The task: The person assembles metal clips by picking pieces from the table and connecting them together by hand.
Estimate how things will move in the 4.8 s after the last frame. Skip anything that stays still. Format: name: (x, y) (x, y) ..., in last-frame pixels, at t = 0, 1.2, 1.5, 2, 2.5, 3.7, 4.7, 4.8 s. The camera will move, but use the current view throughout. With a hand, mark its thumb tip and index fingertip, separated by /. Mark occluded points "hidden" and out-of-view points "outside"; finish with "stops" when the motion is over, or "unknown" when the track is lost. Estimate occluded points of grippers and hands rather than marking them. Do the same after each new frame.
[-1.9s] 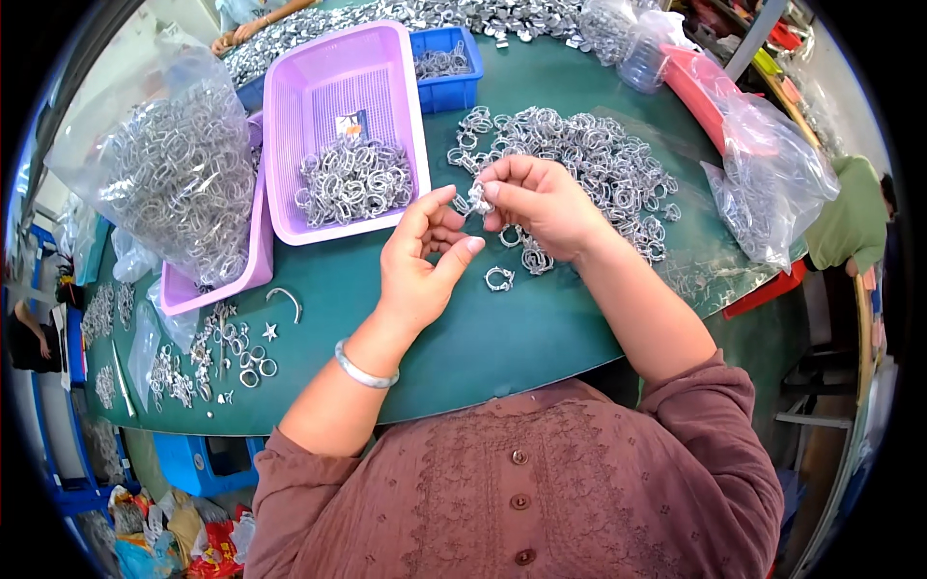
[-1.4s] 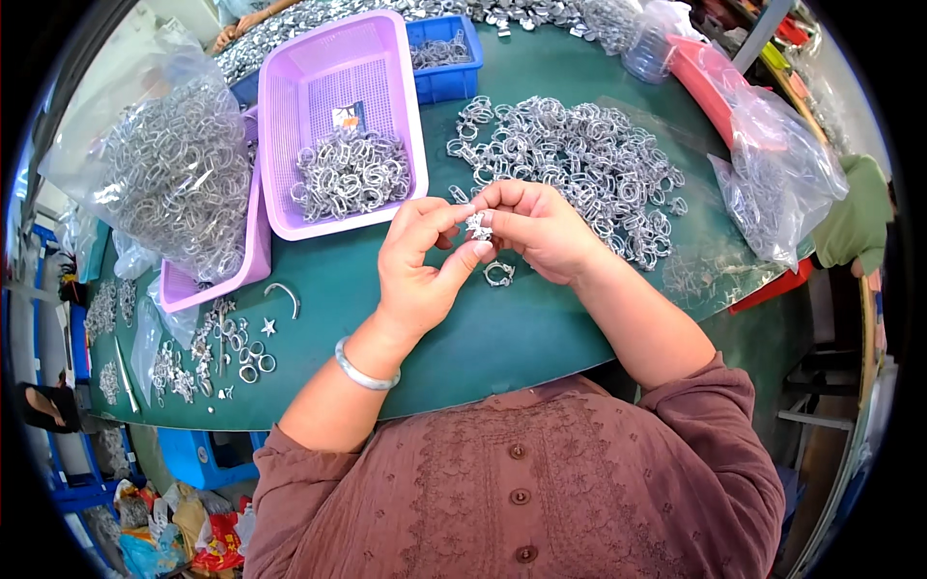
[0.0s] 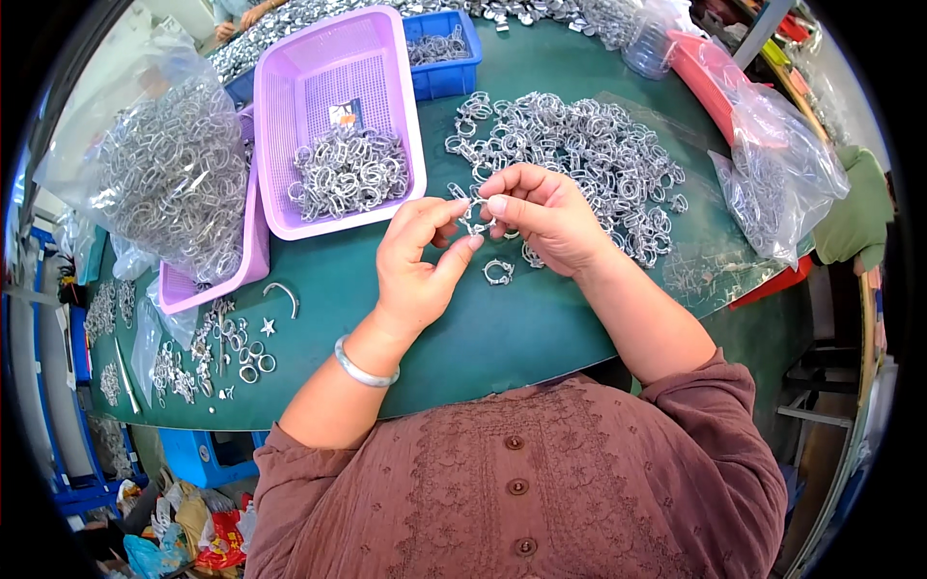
left hand: (470, 241)/(466, 204) (469, 239)/(460, 198) (460, 228)/(456, 190) (455, 224)/(445, 187) (462, 232)/(438, 178) (462, 232)/(462, 189) (421, 206)/(417, 177) (461, 229)/(453, 197)
right hand: (495, 202)/(486, 192) (498, 203)/(489, 190) (498, 206)/(489, 190) (493, 217)/(484, 188) (497, 214)/(486, 173) (495, 220)/(483, 178) (509, 198)/(501, 189) (501, 194)/(498, 187)

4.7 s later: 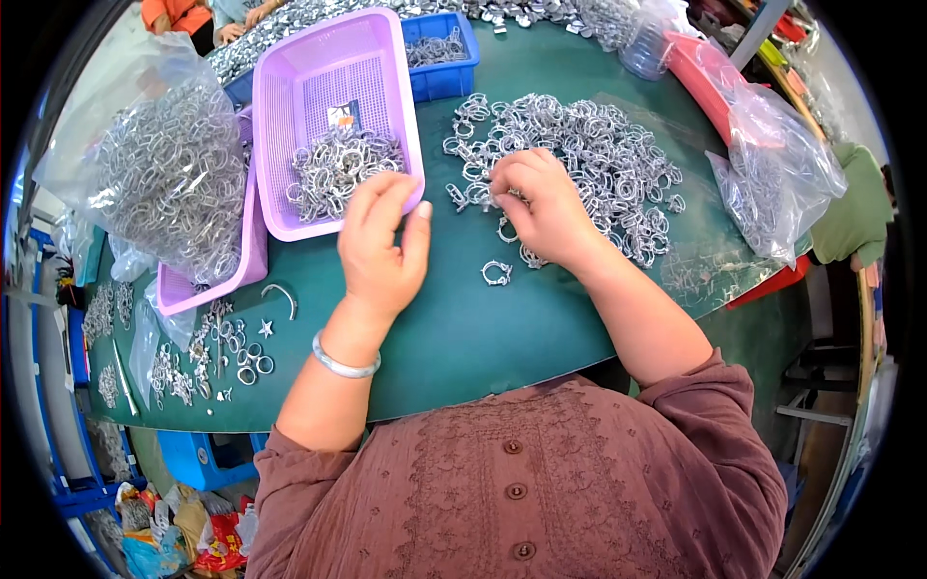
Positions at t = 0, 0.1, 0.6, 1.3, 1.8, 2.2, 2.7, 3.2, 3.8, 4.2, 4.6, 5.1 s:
silver metal ring clip: hidden (479, 194) (466, 214) (467, 217) (471, 219) (472, 215) (466, 214) stops
left hand: (420, 206)/(415, 178) (459, 229)/(452, 197) (467, 231)/(460, 205) (465, 237)/(459, 204) (464, 236)/(466, 204) (467, 239)/(468, 201) (463, 233)/(461, 202) (465, 234)/(441, 177) (464, 236)/(436, 174) stops
right hand: (507, 199)/(499, 190) (500, 194)/(497, 188) (488, 216)/(481, 203) (485, 228)/(469, 209) (483, 224)/(477, 214) (485, 220)/(485, 215) (487, 219)/(486, 207) (489, 225)/(483, 201) stops

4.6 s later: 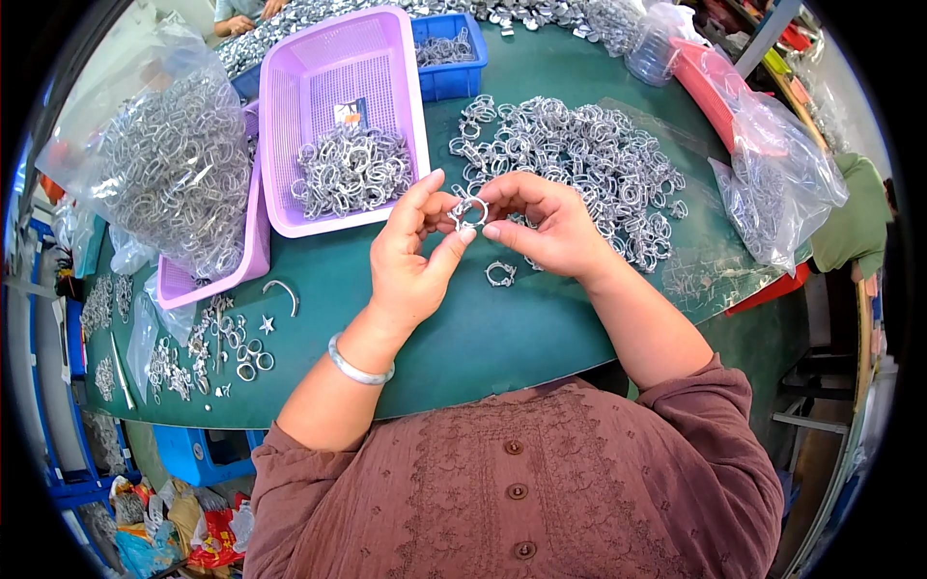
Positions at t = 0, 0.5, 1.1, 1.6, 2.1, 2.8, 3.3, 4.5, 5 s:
silver metal ring clip: (469, 213) (469, 213) (475, 71) hidden hidden hidden hidden hidden hidden
left hand: (468, 235)/(440, 174) (469, 235)/(440, 173) (468, 235)/(444, 180) (473, 237)/(469, 207) (477, 238)/(476, 210) (477, 241)/(463, 195) (473, 241)/(474, 200) (475, 240)/(476, 205) (470, 235)/(473, 214)
right hand: (491, 229)/(484, 200) (490, 225)/(484, 203) (480, 70)/(489, 64) (496, 113)/(491, 103) (507, 111)/(503, 106) (494, 224)/(490, 206) (488, 241)/(485, 213) (489, 236)/(491, 203) (482, 235)/(494, 208)

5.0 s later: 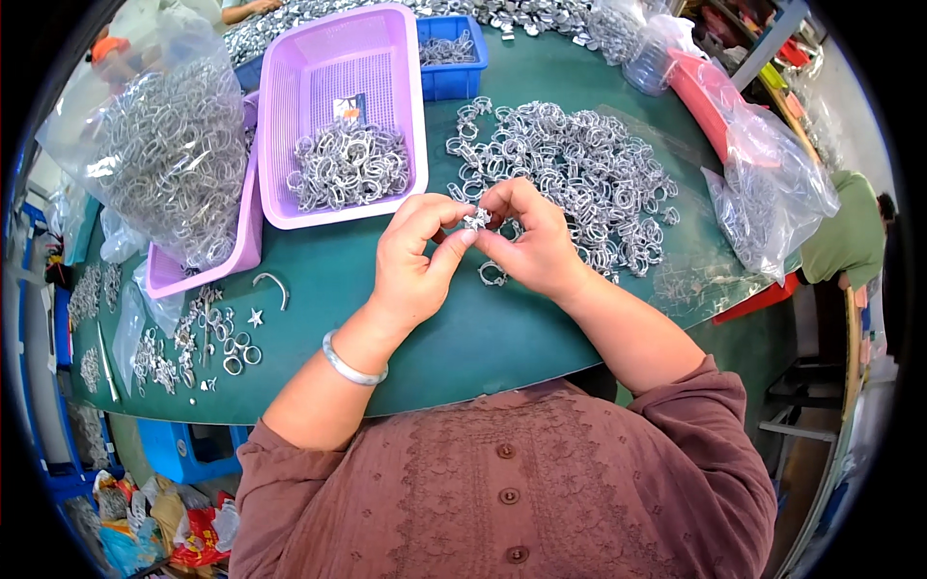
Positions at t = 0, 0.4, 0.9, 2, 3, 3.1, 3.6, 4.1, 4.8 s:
silver metal ring clip: (477, 219) (474, 221) (478, 221) (481, 128) hidden hidden hidden hidden hidden
silver metal ring clip: hidden hidden hidden hidden (482, 170) (473, 191) (471, 232) (462, 221) (472, 223)
silver metal ring clip: hidden hidden hidden hidden (491, 160) (491, 180) (494, 227) (498, 246) (502, 237)
left hand: (465, 233)/(469, 212) (463, 233)/(470, 209) (468, 233)/(464, 209) (459, 229)/(452, 194) (461, 232)/(457, 205) (464, 231)/(455, 195) (480, 250)/(474, 220) (472, 241)/(467, 233) (468, 240)/(473, 214)
right hand: (476, 234)/(490, 207) (478, 229)/(491, 211) (486, 224)/(491, 209) (480, 138)/(500, 129) (497, 160)/(494, 153) (503, 177)/(496, 168) (506, 228)/(504, 218) (512, 241)/(504, 228) (508, 228)/(495, 212)

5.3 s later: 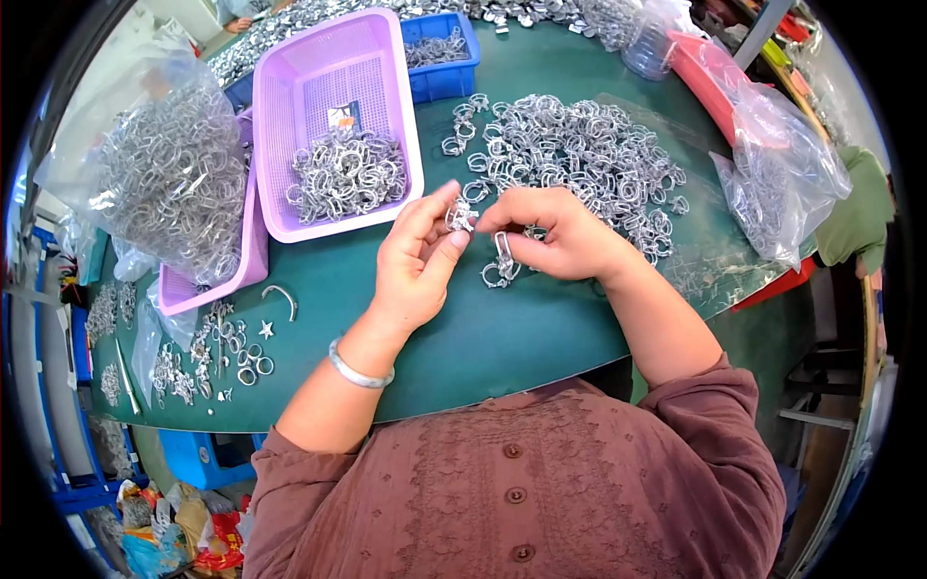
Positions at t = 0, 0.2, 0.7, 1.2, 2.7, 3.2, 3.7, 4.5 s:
silver metal ring clip: (462, 217) (460, 220) (453, 229) (451, 228) (468, 226) (475, 228) (478, 229) (480, 236)
silver metal ring clip: (503, 249) (499, 249) (500, 250) (500, 251) hidden (465, 264) stops
left hand: (463, 236)/(452, 189) (465, 241)/(452, 195) (472, 242)/(446, 220) (471, 239)/(443, 220) (473, 246)/(466, 203) (464, 241)/(472, 205) (467, 241)/(471, 208) (463, 239)/(469, 231)

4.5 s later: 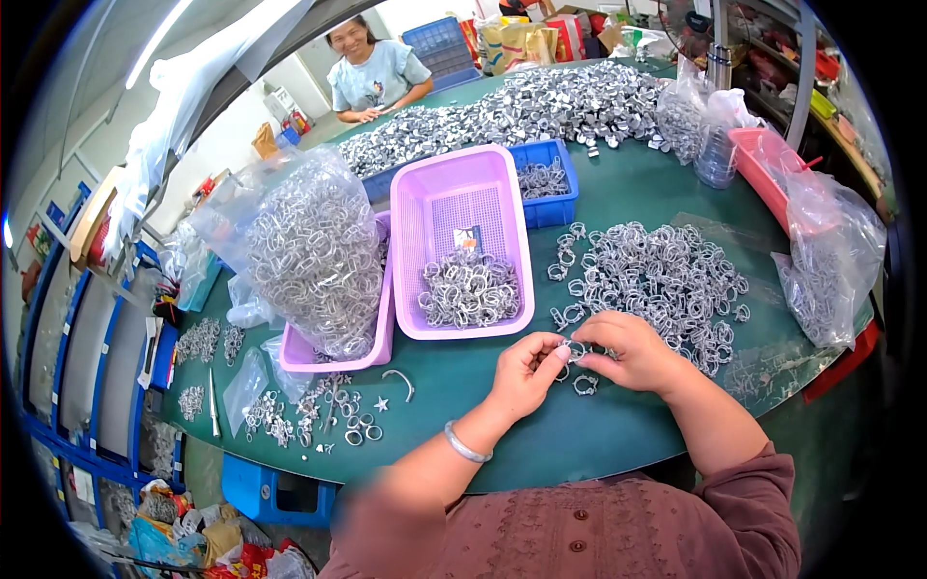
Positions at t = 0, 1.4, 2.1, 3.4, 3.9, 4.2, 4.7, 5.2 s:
silver metal ring clip: (574, 350) (571, 351) (570, 347) (555, 389) (552, 377) (561, 368) (579, 361) (577, 360)
left hand: (561, 351)/(566, 345) (561, 348)/(565, 349) (559, 342)/(560, 350) (553, 391)/(549, 395) (554, 378)/(549, 381) (561, 370)/(557, 374) (577, 361)/(573, 367) (578, 360)/(574, 365)
right hand: (586, 363)/(580, 342) (586, 363)/(578, 341) (584, 359)/(576, 333) (725, 364)/(729, 352) (729, 369)/(732, 359) stops

